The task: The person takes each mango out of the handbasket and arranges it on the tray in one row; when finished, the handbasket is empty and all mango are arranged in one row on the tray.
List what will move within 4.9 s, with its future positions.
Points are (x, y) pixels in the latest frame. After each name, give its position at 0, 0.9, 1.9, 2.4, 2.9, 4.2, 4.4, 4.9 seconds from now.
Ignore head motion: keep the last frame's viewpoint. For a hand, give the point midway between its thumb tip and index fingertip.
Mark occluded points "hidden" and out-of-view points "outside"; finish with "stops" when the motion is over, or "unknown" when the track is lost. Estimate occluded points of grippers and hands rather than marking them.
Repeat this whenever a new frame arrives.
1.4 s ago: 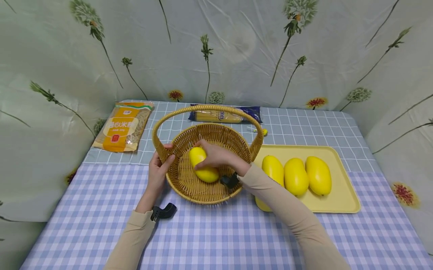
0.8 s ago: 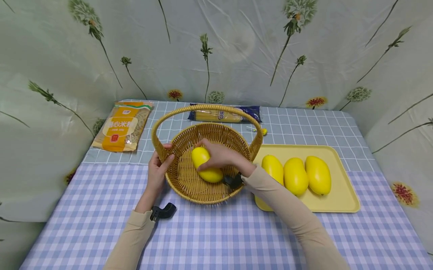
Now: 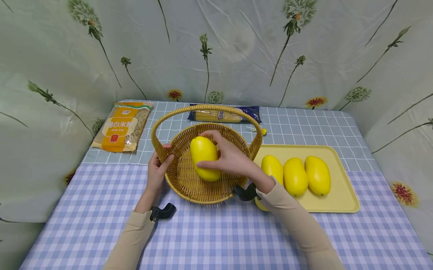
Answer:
yellow mango: (206, 158) (233, 159) (328, 150) (346, 154) (344, 163) (339, 172) stops
right hand: (198, 150) (233, 156) (333, 145) (353, 150) (351, 158) (345, 167) (345, 168) (347, 170)

